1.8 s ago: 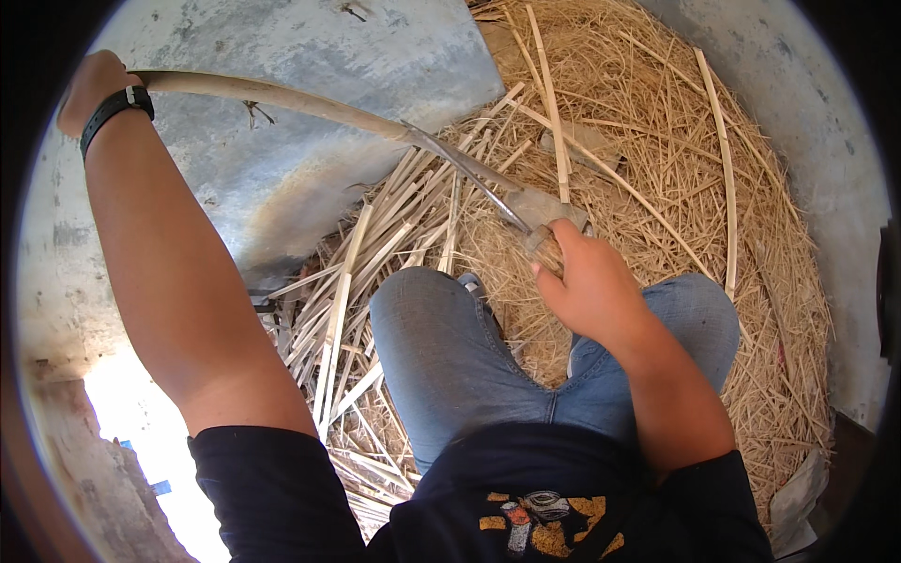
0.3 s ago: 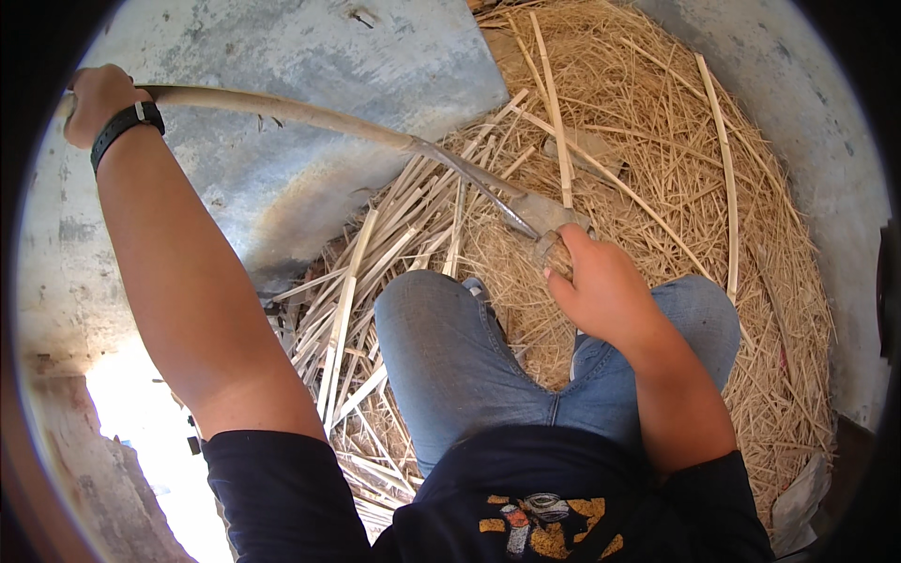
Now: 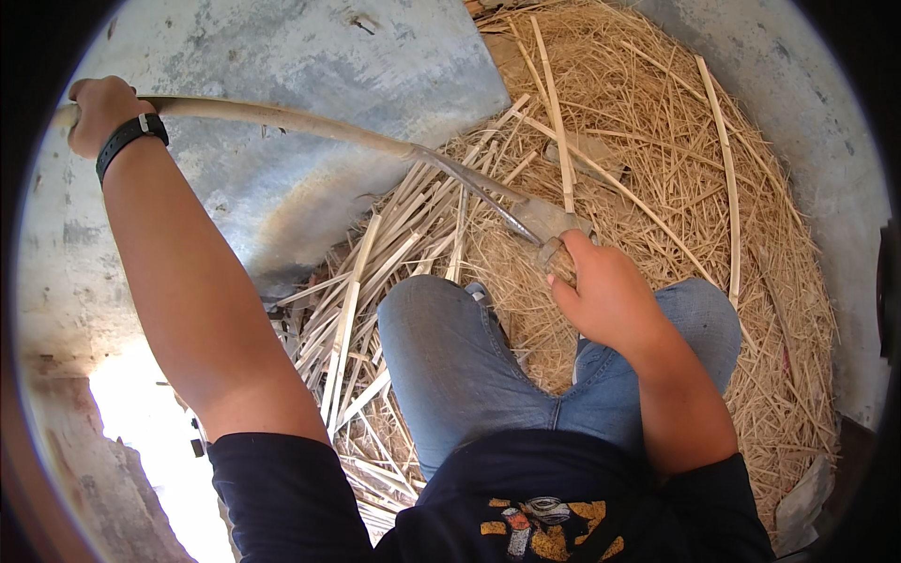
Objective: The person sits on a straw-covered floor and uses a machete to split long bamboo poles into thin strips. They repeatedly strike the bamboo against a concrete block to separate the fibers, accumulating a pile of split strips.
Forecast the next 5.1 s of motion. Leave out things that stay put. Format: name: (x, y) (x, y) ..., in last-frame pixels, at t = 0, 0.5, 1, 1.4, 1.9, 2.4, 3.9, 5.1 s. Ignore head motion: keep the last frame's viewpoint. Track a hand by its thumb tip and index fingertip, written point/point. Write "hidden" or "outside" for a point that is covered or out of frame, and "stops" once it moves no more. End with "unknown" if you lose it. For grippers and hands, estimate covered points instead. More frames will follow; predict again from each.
long split bamboo pole: (289, 120) (294, 116) (296, 103) (281, 110) (281, 117) (295, 224) (296, 281) (529, 113)
machete with wooden handle: (504, 213) (503, 208) (495, 198) (488, 195) (493, 191) (537, 155) (555, 118) (755, 74)
left hand: (108, 125)/(96, 102) (122, 105)/(106, 89) (116, 83)/(112, 63) unknown
right hand: (560, 280)/(576, 263) (556, 275)/(571, 259) (540, 268)/(554, 249) (534, 269)/(548, 251) (542, 263)/(551, 244) (572, 231)/(582, 211) (564, 200)/(582, 172) (689, 79)/(698, 91)

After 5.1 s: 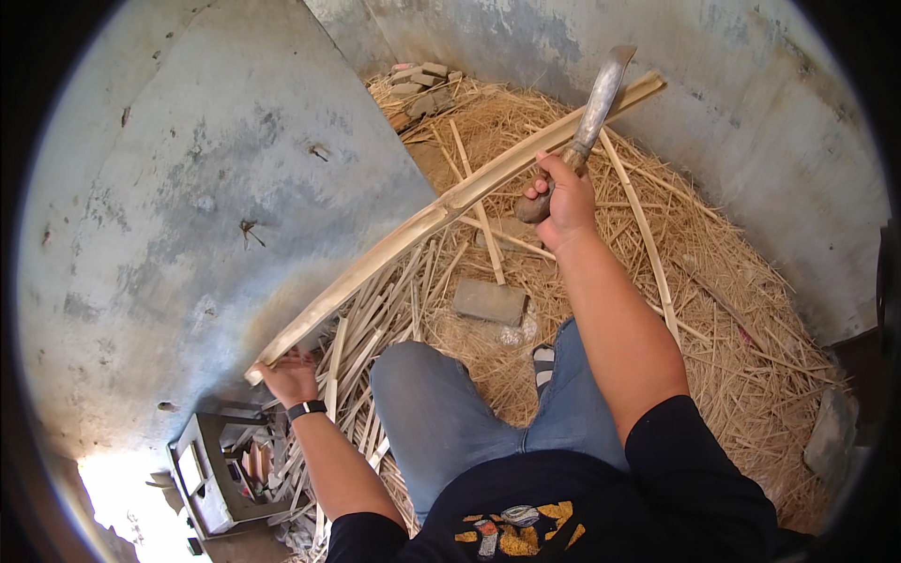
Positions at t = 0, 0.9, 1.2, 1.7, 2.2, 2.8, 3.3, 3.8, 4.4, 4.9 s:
long split bamboo pole: (443, 211) (407, 120) (343, 111) (330, 136) (342, 133) (348, 159) (350, 170) (332, 191) (310, 193) (302, 206)
machete with wooden handle: (591, 122) (454, 61) (573, 50) (699, 156) (755, 144) (864, 239) (478, 199) (459, 208) (473, 206) (518, 297)
left hand: (256, 359)/(275, 341) (419, 145)/(420, 140) (363, 130)/(369, 129) (355, 153)/(361, 141) (358, 141)/(368, 135) (326, 89)/(345, 105) (312, 89)/(326, 124) (278, 115)/(295, 147) (264, 129)/(284, 157) (251, 145)/(270, 168)
right hand: (542, 151)/(553, 156) (469, 125)/(483, 103) (542, 118)/(558, 115) (658, 168)/(665, 177) (709, 168)/(715, 176) (839, 222)/(839, 225) (499, 283)/(498, 266) (471, 282)/(476, 267) (477, 273)/(485, 260) (579, 341)/(581, 316)

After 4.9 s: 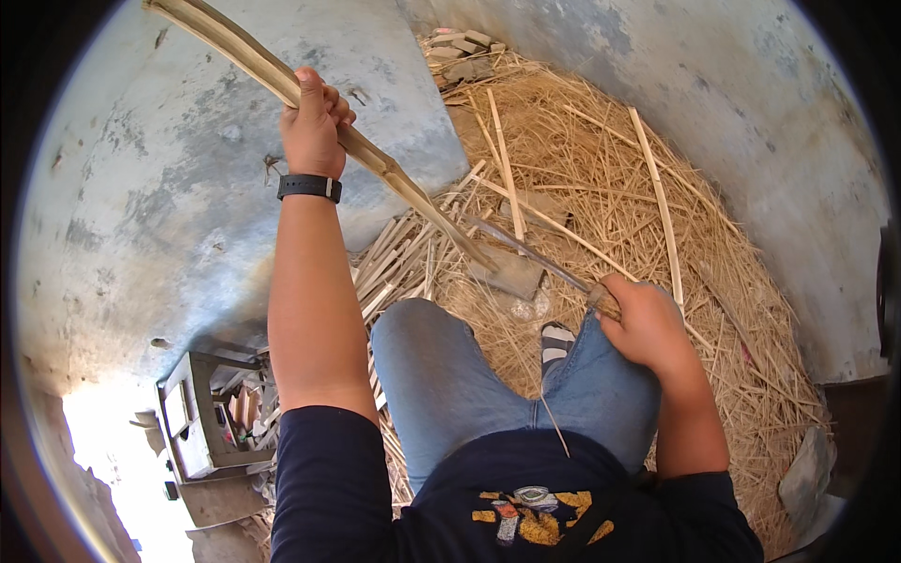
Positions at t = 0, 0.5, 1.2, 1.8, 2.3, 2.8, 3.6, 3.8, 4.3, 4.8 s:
long split bamboo pole: (346, 137) (354, 136) (348, 133) (405, 121) (436, 124) (365, 147) (338, 154) (325, 170) (310, 180) (304, 196)
machete with wooden handle: (549, 265) (502, 213) (541, 177) (559, 105) (589, 112) (675, 117) (452, 243) (489, 276) (455, 260) (472, 273)
left hand: (304, 66)/(318, 94) (307, 62)/(322, 92) (301, 64)/(319, 89) (370, 35)/(381, 68) (388, 35)/(406, 72) (295, 72)/(318, 97) (276, 79)/(286, 101) (255, 103)/(271, 127) (236, 119)/(253, 140) (230, 146)/(231, 177)
right hand: (603, 319)/(608, 294) (543, 279)/(551, 252) (539, 225)/(544, 224) (527, 153)/(533, 151) (554, 152)/(564, 153) (622, 146)/(637, 152) (456, 282)/(463, 268) (481, 307)/(487, 295) (467, 298)/(470, 286) (474, 305)/(479, 290)

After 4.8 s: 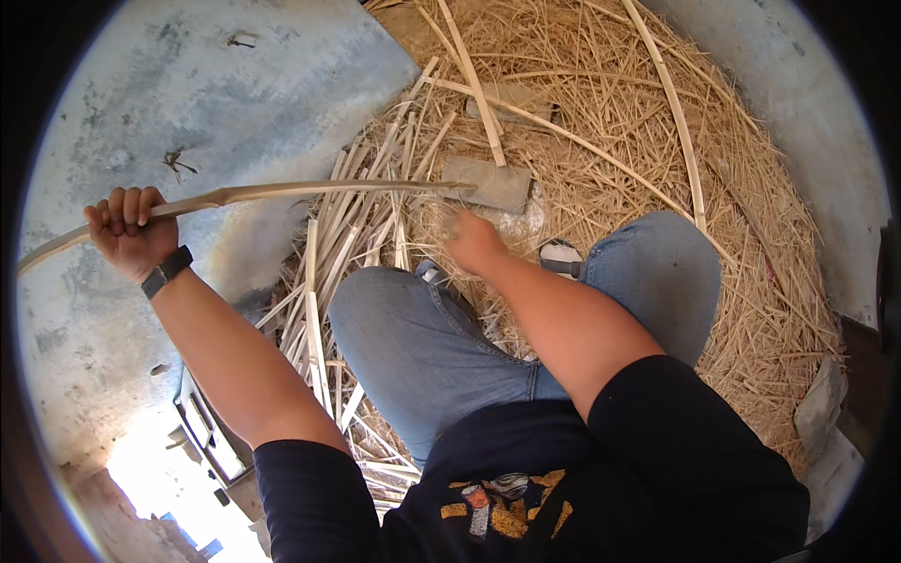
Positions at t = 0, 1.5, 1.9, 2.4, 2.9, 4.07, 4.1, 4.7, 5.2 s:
long split bamboo pole: (194, 204) (195, 222) (196, 220) (191, 204) (194, 209) (196, 221) (197, 219) (203, 245) (206, 245)
machete with wooden handle: (441, 201) (390, 206) (423, 200) (442, 192) (448, 196) (354, 209) (385, 204) (459, 213) (460, 211)
left hand: (91, 212)/(111, 236) (87, 278)/(116, 235) (85, 281)/(114, 237) (80, 253)/(111, 211) (84, 262)/(113, 219) (91, 284)/(119, 238) (92, 283)/(120, 237) (102, 303)/(128, 261) (103, 304)/(128, 263)
right hand: (450, 240)/(454, 219) (417, 248)/(418, 229) (429, 240)/(434, 221) (449, 237)/(460, 223) (453, 239)/(461, 223) (420, 250)/(421, 228) (426, 247)/(428, 227) (469, 253)/(476, 238) (476, 250)/(478, 238)

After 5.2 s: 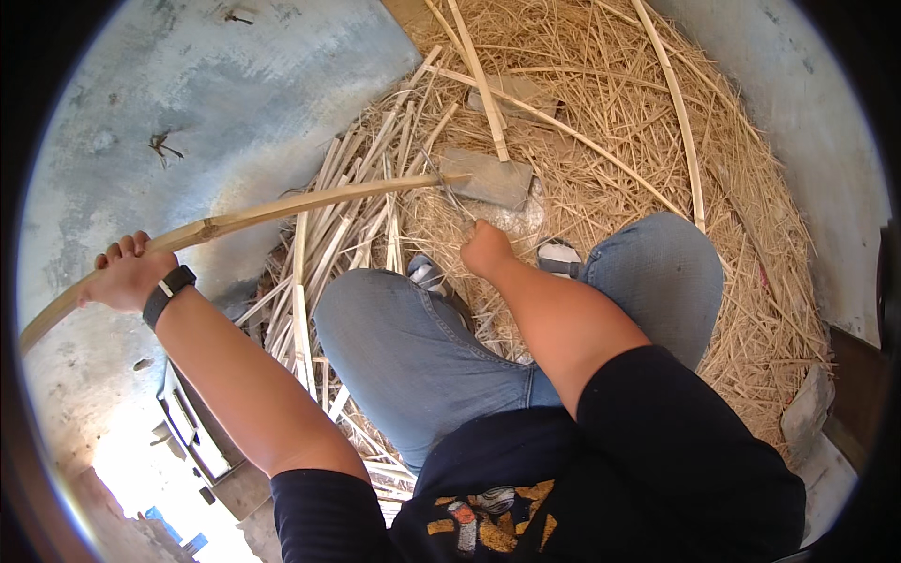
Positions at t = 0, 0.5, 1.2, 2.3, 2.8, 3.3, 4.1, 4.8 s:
long split bamboo pole: (186, 235) (186, 239) (184, 237) (187, 241) (186, 238) (198, 190) (184, 171) (151, 137)
machete with wooden handle: (455, 201) (452, 198) (430, 202) (465, 177) (494, 147) (439, 161) (370, 145) (324, 102)
flat pale bamboo strip: (480, 76) (480, 76) (480, 76) (480, 76) (483, 53) (489, 46) stops
left hand: (79, 304)/(104, 257) (81, 311)/(105, 262) (80, 311)/(103, 262) (86, 310)/(110, 269) (76, 315)/(102, 268) (52, 291)/(87, 216) (53, 254)/(92, 188) unknown
right hand: (471, 243)/(473, 230) (467, 240)/(473, 226) (443, 242)/(448, 225) (467, 214)/(480, 205) (472, 194)/(480, 192) (439, 206)/(450, 195) (405, 215)/(408, 196) (374, 193)/(374, 164)

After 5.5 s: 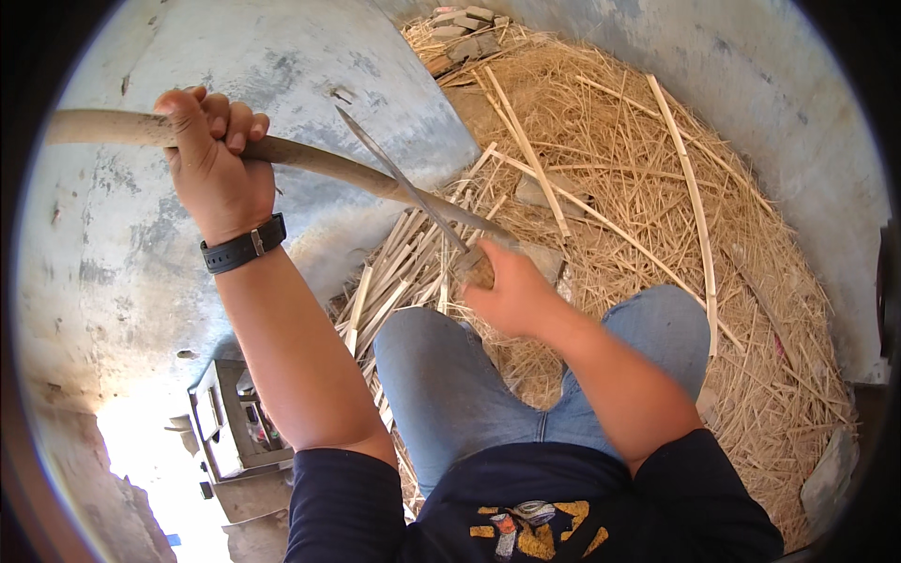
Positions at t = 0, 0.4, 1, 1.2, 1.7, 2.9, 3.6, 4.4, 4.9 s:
long split bamboo pole: (289, 152) (287, 175) (294, 203) (286, 204) (308, 190) (290, 188) (288, 191) (285, 202) (283, 189)
machete with wooden handle: (429, 211) (427, 214) (416, 228) (418, 228) (400, 229) (386, 213) (322, 207) (397, 227) (389, 224)
left hand: (162, 102)/(203, 92) (138, 161)/(189, 119) (152, 196)/(163, 166) (159, 171)/(175, 134) (152, 150)/(184, 159) (164, 151)/(187, 166) (162, 153)/(184, 168) (94, 186)/(126, 171) (112, 153)/(133, 165)
right hand: (471, 287)/(474, 263) (462, 283)/(461, 250) (456, 299)/(459, 266) (456, 296)/(461, 265) (436, 294)/(441, 277) (424, 287)/(428, 260) (386, 278)/(388, 248) (444, 291)/(452, 256) (434, 284)/(447, 272)

